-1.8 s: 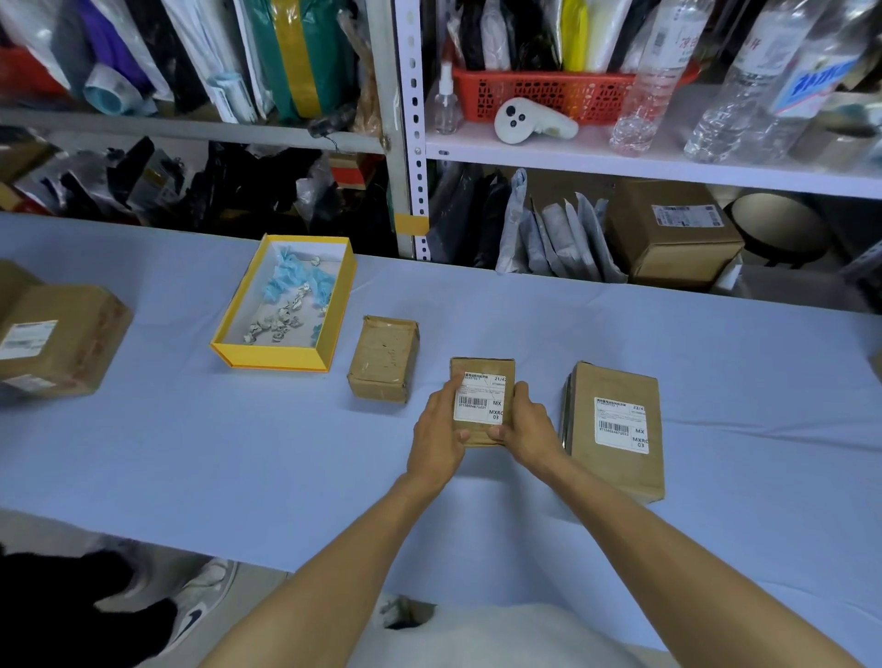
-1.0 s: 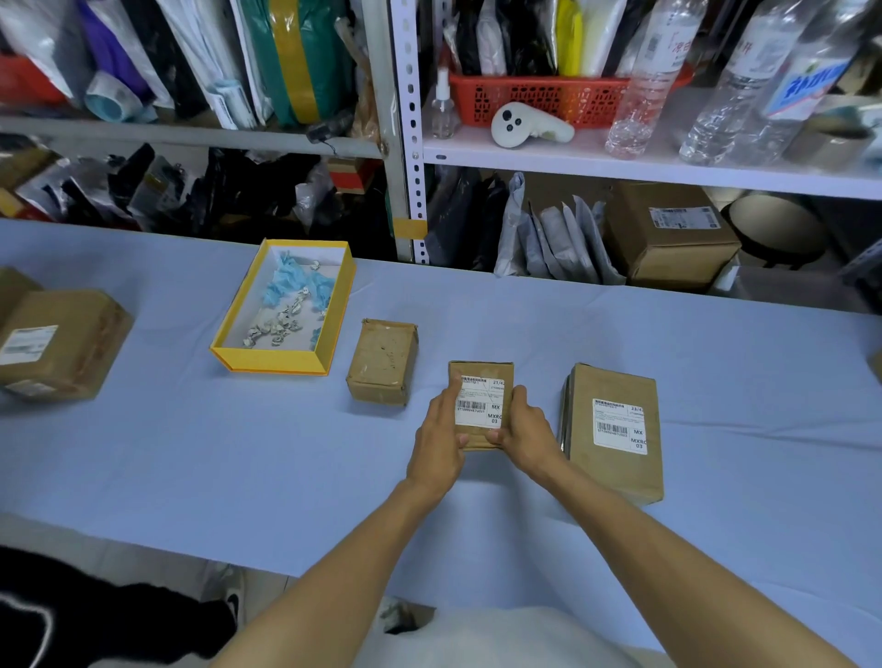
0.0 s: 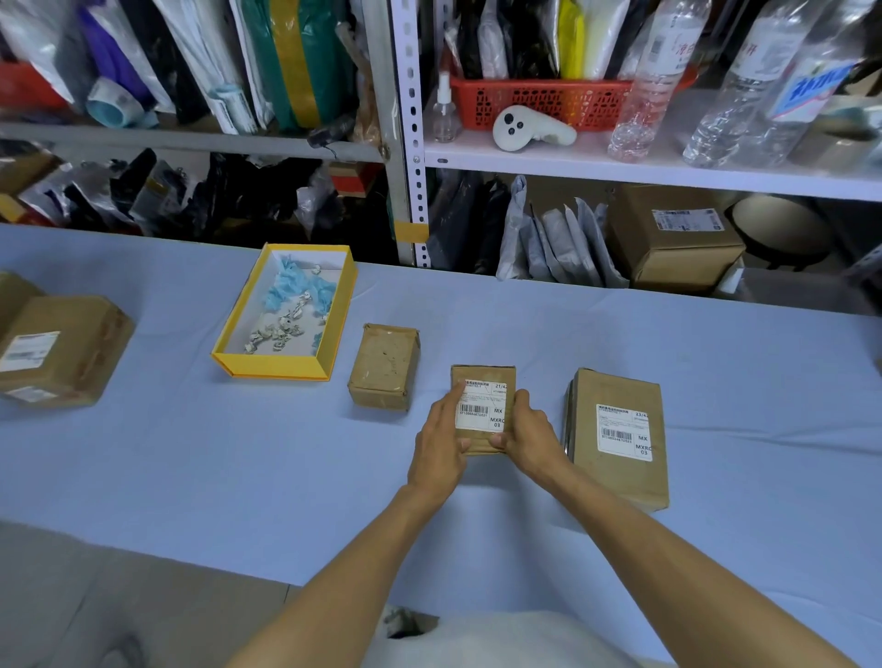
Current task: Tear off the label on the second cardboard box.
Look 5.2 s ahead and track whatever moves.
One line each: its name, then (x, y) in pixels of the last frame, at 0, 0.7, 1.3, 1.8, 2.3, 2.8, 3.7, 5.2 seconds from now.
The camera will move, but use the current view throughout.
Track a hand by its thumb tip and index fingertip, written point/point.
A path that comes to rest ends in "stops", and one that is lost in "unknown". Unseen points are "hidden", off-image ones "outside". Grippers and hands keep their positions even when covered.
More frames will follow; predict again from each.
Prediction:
left hand: (460, 446)/(460, 386) (460, 442)/(458, 377) (461, 439)/(467, 382) (467, 444)/(469, 388) (452, 447)/(469, 406) (458, 443)/(461, 381) (458, 443)/(473, 401) (459, 375)/(455, 383)

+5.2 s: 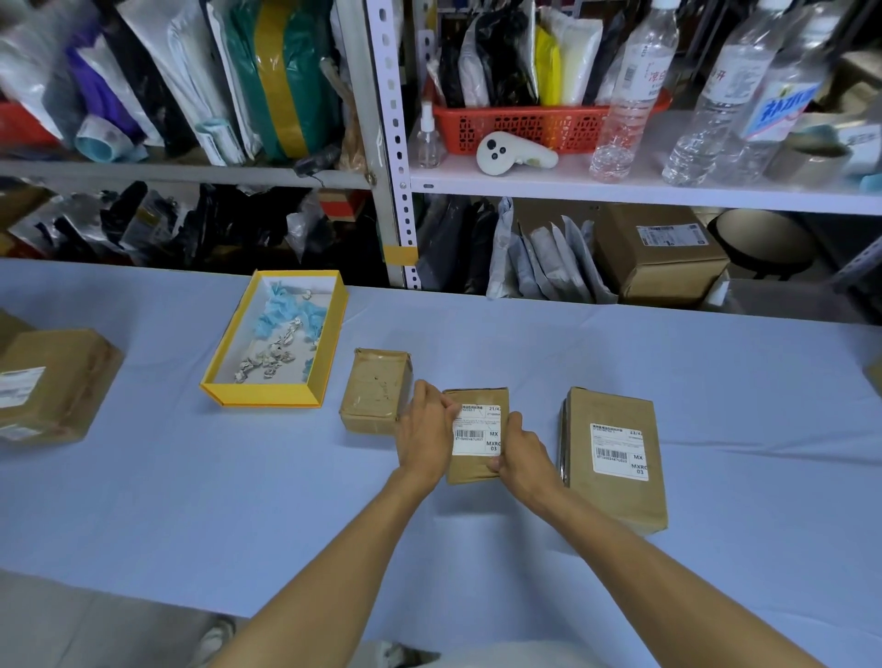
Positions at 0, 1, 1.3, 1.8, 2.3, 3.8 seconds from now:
left hand: (451, 398)/(447, 407) (455, 413)/(449, 413) (457, 416)/(453, 416) (457, 427)/(452, 409) (455, 410)/(452, 412) (460, 410)/(455, 418)
right hand: (495, 458)/(503, 433) (492, 458)/(501, 431) (492, 457)/(502, 427) (491, 454)/(501, 428) (492, 455)/(497, 419) (488, 457)/(497, 411)

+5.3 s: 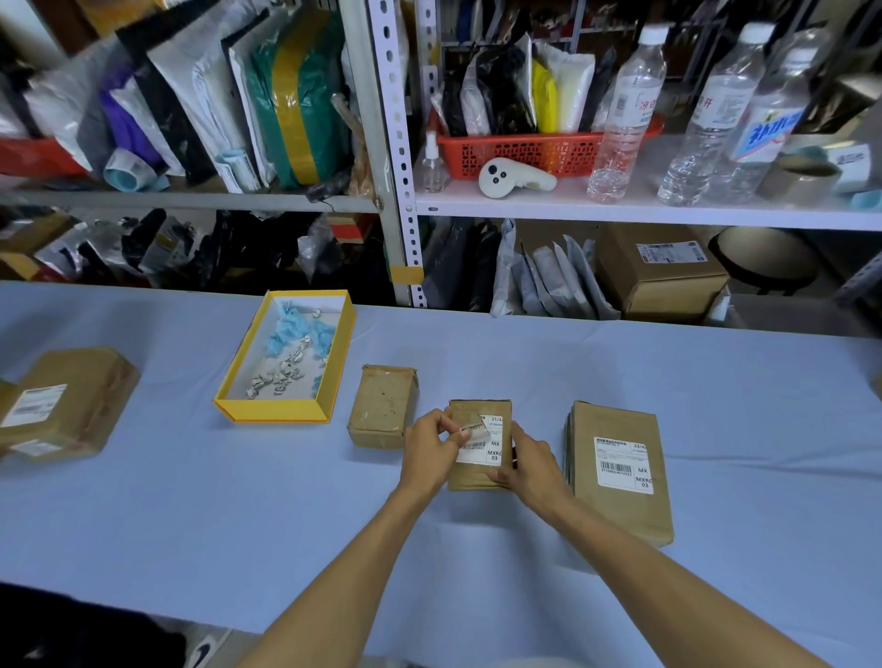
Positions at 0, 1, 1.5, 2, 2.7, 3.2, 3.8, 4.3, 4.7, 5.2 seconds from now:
white barcode shipping label: (480, 441) (480, 441) (480, 441) (473, 439) (469, 432) (459, 412) (443, 410) (436, 414) (438, 422) (433, 433)
left hand: (464, 432)/(458, 436) (462, 434)/(455, 437) (461, 434)/(453, 438) (456, 418)/(447, 428) (477, 431)/(455, 426) (453, 401)/(436, 399) (431, 404)/(412, 387) (428, 410)/(412, 393) (427, 416)/(424, 394) (432, 416)/(406, 401)
right hand: (489, 473)/(493, 429) (488, 471)/(499, 433) (488, 473)/(499, 434) (487, 475)/(502, 436) (487, 470)/(503, 433) (489, 469)/(505, 440) stops

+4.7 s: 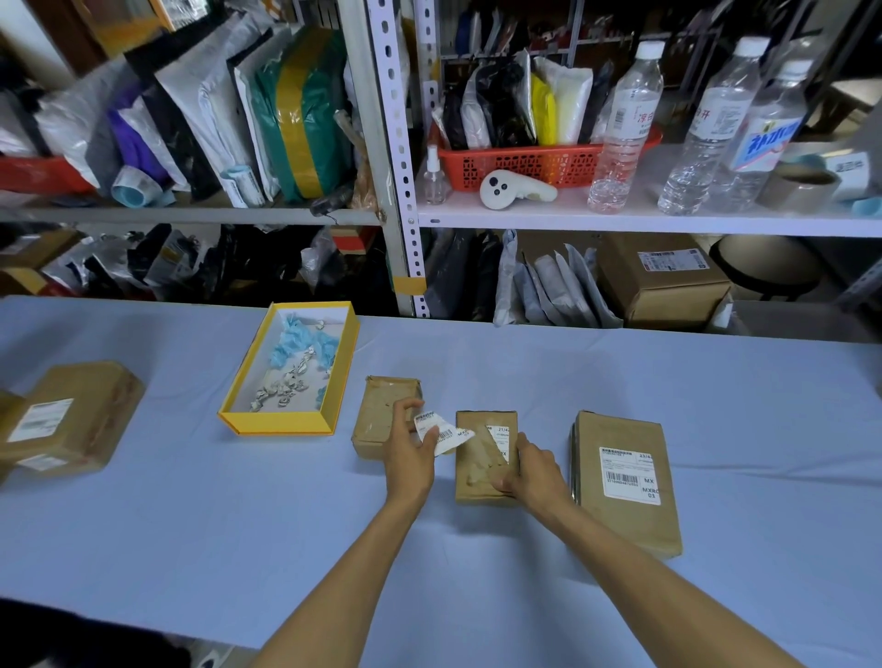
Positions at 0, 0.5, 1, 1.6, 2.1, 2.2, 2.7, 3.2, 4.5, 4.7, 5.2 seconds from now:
white barcode shipping label: (442, 434) (437, 444) (438, 440) hidden hidden hidden hidden hidden (454, 412) (464, 412) (467, 411)
left hand: (431, 428)/(428, 406) (436, 428)/(411, 413) (452, 440)/(447, 428) (490, 471)/(487, 426) (488, 469)/(497, 433) (489, 474)/(500, 428) (493, 466)/(502, 428) (489, 468)/(498, 438) (496, 438)/(506, 427) (497, 437)/(502, 430) (493, 433)/(496, 436)
right hand: (496, 479)/(513, 451) (497, 479)/(513, 452) (497, 480)/(513, 453) (493, 480)/(501, 449) (497, 483)/(502, 449) (495, 482)/(501, 450) (500, 481)/(500, 448) (500, 483)/(501, 450) (498, 487)/(499, 450) stops

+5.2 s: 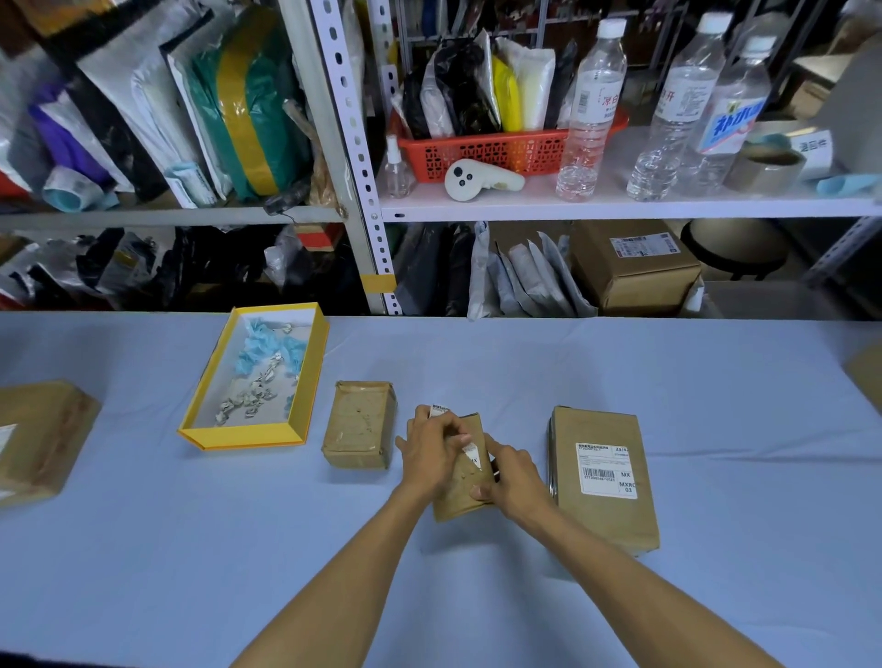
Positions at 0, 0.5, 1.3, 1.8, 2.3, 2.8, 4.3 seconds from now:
white barcode shipping label: (440, 415) (435, 419) (417, 443) (400, 453) (414, 455) (421, 450) (419, 447)
left hand: (468, 436)/(470, 439) (463, 440)/(463, 445) (414, 429)/(416, 427) (406, 453)/(405, 434) (435, 450)/(426, 429) (439, 449)/(431, 427) (437, 447)/(425, 422)
right hand: (473, 493)/(470, 449) (474, 492)/(474, 450) (472, 486)/(476, 453) (470, 497)/(478, 401) (458, 500)/(482, 418) (482, 432)/(490, 432) (471, 449)/(496, 416)

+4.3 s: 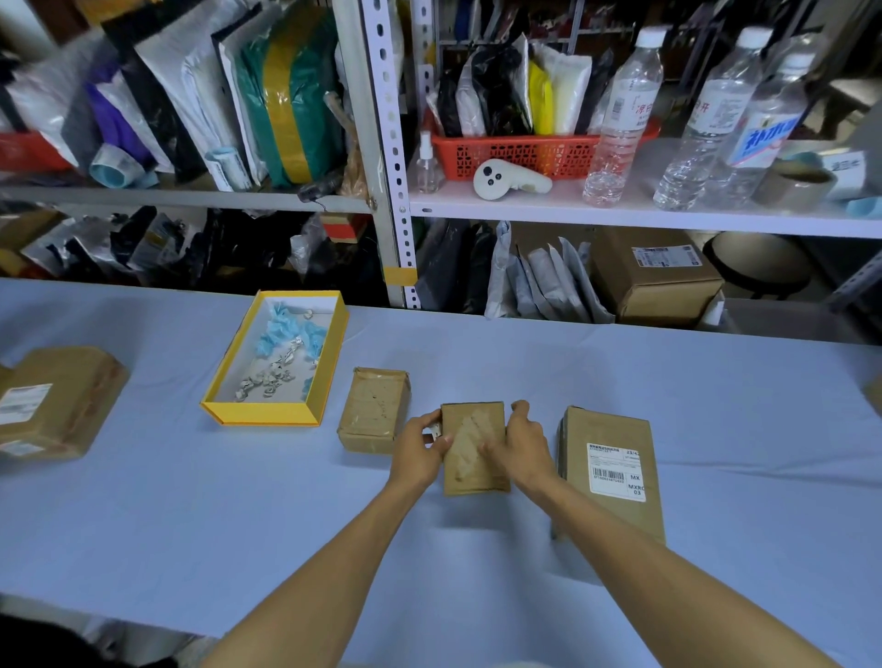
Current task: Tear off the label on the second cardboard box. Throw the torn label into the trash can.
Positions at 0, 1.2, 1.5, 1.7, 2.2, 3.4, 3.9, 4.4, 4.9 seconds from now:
small brown cardboard box: (474, 448) (476, 415) (483, 423) stops
white barcode shipping label: (431, 435) (445, 391) (449, 376) (464, 385) (477, 403) (499, 390) (499, 380) (531, 385) (664, 402)
left hand: (450, 436)/(439, 412) (456, 402)/(450, 372) (449, 380)/(441, 348) (458, 389)/(450, 363) (471, 397)/(470, 405) (495, 386)/(497, 380) (505, 389)/(497, 378) (532, 389)/(525, 382) (636, 390)/(656, 380)
right hand: (483, 440)/(510, 410) (485, 419)/(502, 392) (499, 404)/(512, 376) (488, 394)/(482, 373) (485, 406)/(484, 407) (508, 393)/(492, 393) (505, 384)/(504, 372) (535, 392)/(532, 380) (674, 411)/(676, 403)

